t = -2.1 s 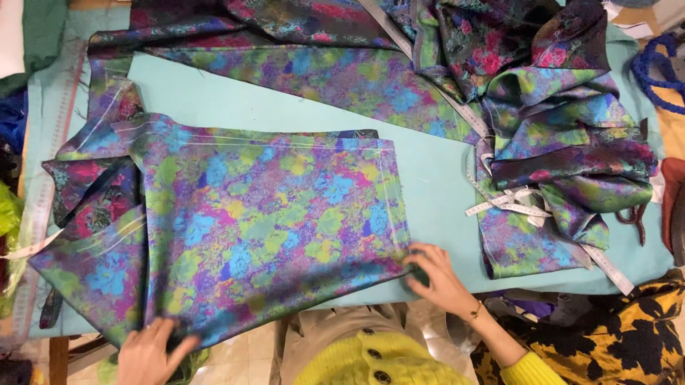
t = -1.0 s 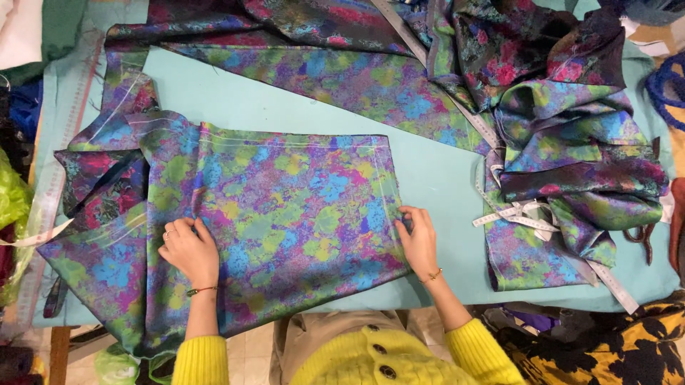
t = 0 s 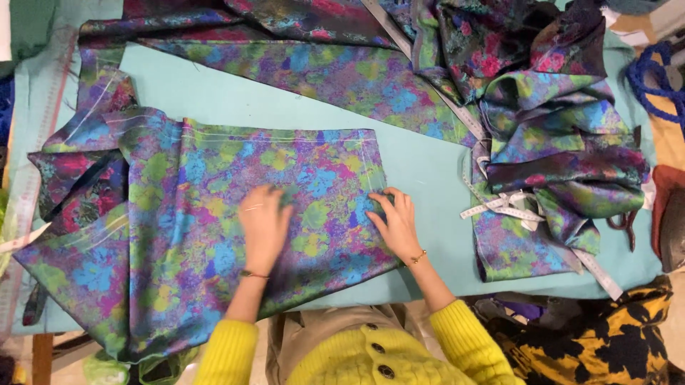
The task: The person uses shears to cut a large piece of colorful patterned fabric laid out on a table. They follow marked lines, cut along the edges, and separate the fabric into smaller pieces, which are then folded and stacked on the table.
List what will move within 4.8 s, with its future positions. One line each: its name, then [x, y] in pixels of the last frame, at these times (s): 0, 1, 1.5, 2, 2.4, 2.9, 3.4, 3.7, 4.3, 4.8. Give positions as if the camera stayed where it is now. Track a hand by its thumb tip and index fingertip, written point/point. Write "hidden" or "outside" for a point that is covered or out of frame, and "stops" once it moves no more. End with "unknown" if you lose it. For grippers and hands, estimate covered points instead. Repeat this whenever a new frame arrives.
large metal tailor's shears: [623, 221] [626, 222] [583, 185] [538, 145] [501, 112] [447, 124] [426, 119] [421, 120] [421, 126] [415, 123]
left hand: [286, 206]/[277, 192] [353, 187]/[335, 169] [377, 180]/[363, 163] [377, 173]/[363, 156] [367, 167]/[347, 150] [350, 156]/[324, 135] [350, 154]/[327, 134] [348, 151]/[324, 134] [345, 144]/[316, 133] [343, 147]/[324, 140]
right hand: [368, 213]/[370, 197] [631, 231]/[641, 222] [632, 215]/[657, 209] [658, 161]/[657, 164] [526, 142]/[521, 165] [472, 135]/[445, 138] [449, 132]/[424, 133] [440, 128]/[420, 128] [440, 134]/[421, 131] [432, 130]/[413, 126]

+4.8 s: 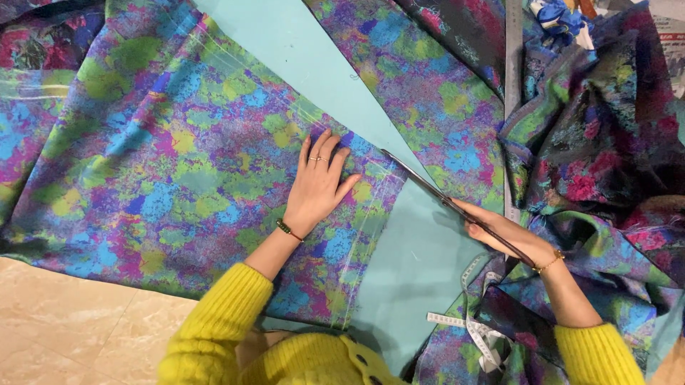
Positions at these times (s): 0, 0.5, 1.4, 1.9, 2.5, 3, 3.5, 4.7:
large metal tailor's shears: [454, 206] [453, 204] [449, 199] [447, 198] [471, 174] [466, 174] stops
left hand: [361, 175]/[347, 151] [360, 174]/[349, 153] [359, 172]/[350, 153] [360, 172]/[351, 153] [360, 175]/[351, 154] [364, 183]/[364, 162] [365, 183]/[364, 161] outside
right hand: [465, 222]/[450, 196] [465, 219]/[451, 200] [450, 209]/[447, 218] [450, 211]/[454, 221] [462, 208]/[488, 190] [455, 214]/[481, 192] outside [484, 378]/[516, 374]

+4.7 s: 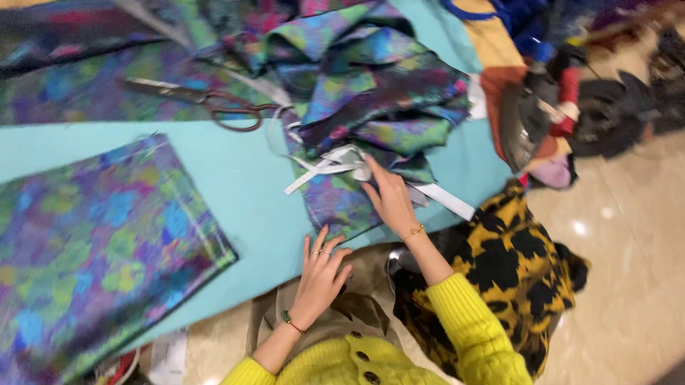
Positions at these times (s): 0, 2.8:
left hand: [351, 263]/[351, 255] outside
right hand: [364, 184]/[365, 157] [300, 144]/[296, 120]

